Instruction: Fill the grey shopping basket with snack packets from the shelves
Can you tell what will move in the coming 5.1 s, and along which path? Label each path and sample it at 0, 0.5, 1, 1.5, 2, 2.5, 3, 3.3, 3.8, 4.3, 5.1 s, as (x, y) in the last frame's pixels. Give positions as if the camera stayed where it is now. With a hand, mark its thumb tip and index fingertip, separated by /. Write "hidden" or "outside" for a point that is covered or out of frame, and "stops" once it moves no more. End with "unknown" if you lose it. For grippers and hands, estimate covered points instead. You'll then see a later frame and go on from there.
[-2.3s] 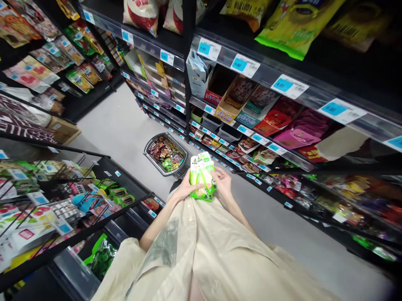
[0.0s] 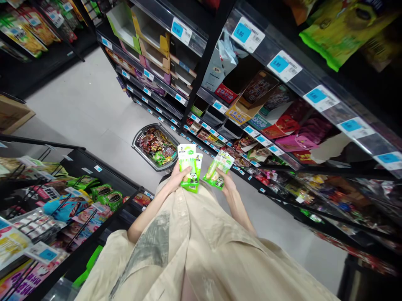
bunch of green and white snack packets: (190, 168) (198, 171) (195, 173) (191, 173) (193, 173) (193, 173) (191, 172) (193, 171) (191, 171) (194, 170) (188, 169)
left hand: (192, 167)/(188, 157) (190, 165)/(192, 160) (194, 177)/(186, 157) (191, 178)/(188, 164) (193, 178)/(190, 164) (187, 170)/(190, 165) (191, 172)/(183, 158) (193, 171)/(185, 158) (193, 170)/(185, 159) (189, 167)/(185, 159) (185, 169)/(182, 159)
right hand: (214, 169)/(215, 166) (193, 172)/(197, 168) (202, 172)/(199, 169) (226, 166)/(222, 165) (198, 173)/(194, 171) (197, 173)/(203, 172) (222, 168)/(226, 168) (200, 169)/(202, 169) (194, 173)/(202, 167) (200, 173)/(201, 170) (184, 177)/(185, 169)

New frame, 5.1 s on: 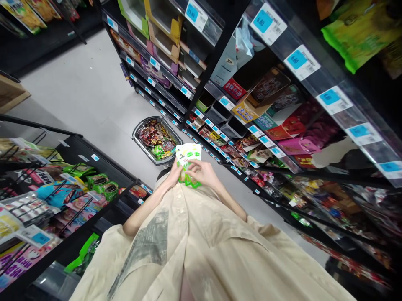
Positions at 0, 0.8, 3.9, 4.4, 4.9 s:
bunch of green and white snack packets: (190, 163) (200, 160) (200, 114) (202, 111) hidden
left hand: (186, 163)/(184, 153) (199, 157)/(197, 154) (203, 116)/(192, 118) (207, 112)/(195, 116) unknown
right hand: (186, 170)/(187, 162) (190, 165)/(193, 159) (203, 111)/(203, 109) (204, 109)/(202, 109) (201, 114)/(202, 112)

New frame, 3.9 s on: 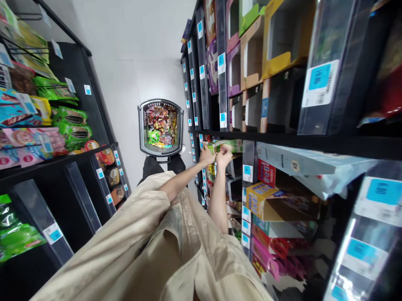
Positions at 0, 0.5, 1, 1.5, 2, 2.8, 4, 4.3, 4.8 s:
green panda display box: (233, 146) (229, 148) (227, 148) (227, 148) (227, 148) (223, 146) stops
right hand: (221, 149)/(224, 146) (224, 146)/(223, 143) (217, 155)/(220, 151) (170, 149)/(172, 147) (210, 147)/(207, 145) (220, 149)/(222, 143) (218, 152)/(218, 147) (218, 149)/(222, 151) (222, 150)/(225, 154)

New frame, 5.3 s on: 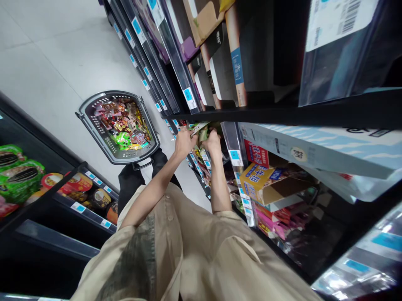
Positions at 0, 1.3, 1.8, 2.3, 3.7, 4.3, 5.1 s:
green panda display box: (201, 132) hidden (198, 133) (199, 133) (176, 136) stops
clear red-topped meat snack packet: hidden hidden hidden hidden hidden (107, 144) (99, 151)

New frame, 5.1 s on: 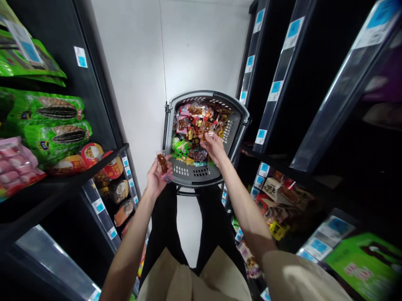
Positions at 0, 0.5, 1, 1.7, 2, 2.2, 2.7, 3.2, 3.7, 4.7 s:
clear red-topped meat snack packet: (163, 164) (161, 160) (154, 169) (158, 156) (164, 155) (168, 162) (164, 171) (160, 172) (156, 172) (200, 232)
clear snack packet with red and black label: (207, 132) (170, 161) (163, 172) (167, 161) (172, 161) (174, 172) (169, 171) (166, 171) (161, 170) (206, 227)
pink-edged meat snack packet: hidden hidden (184, 128) (205, 151) (196, 160) (175, 164) (169, 180) (169, 178) (166, 177) (212, 238)
clear snack packets with wide red tops: hidden hidden hidden hidden hidden hidden hidden (198, 111) (208, 106) (254, 212)
left hand: (156, 156)/(170, 156) (170, 155)/(164, 158) (159, 164)/(154, 166) (165, 152)/(164, 147) (169, 152)/(169, 148) (169, 157)/(172, 150) (175, 176)/(174, 166) (174, 172)/(172, 172) (171, 171)/(168, 171) (226, 253)/(215, 226)
right hand: (202, 130)/(204, 134) (170, 162)/(170, 166) (179, 121)/(184, 121) (209, 152)/(209, 142) (196, 163)/(191, 150) (175, 166)/(170, 149) (172, 174)/(165, 165) (191, 117)/(188, 105) (203, 113)/(204, 108) (251, 230)/(238, 207)

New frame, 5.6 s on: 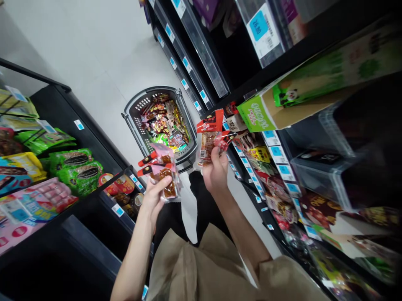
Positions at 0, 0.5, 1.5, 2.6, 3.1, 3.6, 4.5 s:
clear red-topped meat snack packet: (155, 176) (151, 168) hidden hidden hidden hidden hidden
pink-edged meat snack packet: (167, 174) (165, 155) (221, 152) (243, 124) hidden hidden hidden
clear snack packets with wide red tops: (210, 139) (183, 163) (213, 153) (237, 118) (232, 108) stops
left hand: (172, 176)/(167, 172) (170, 170)/(167, 161) (218, 159)/(215, 140) (235, 124)/(241, 113) (241, 122)/(245, 115) (245, 120)/(247, 111) (164, 175)/(166, 165)
right hand: (212, 144)/(207, 136) (183, 166)/(188, 168) (210, 157)/(211, 149) (240, 115)/(238, 118) unknown

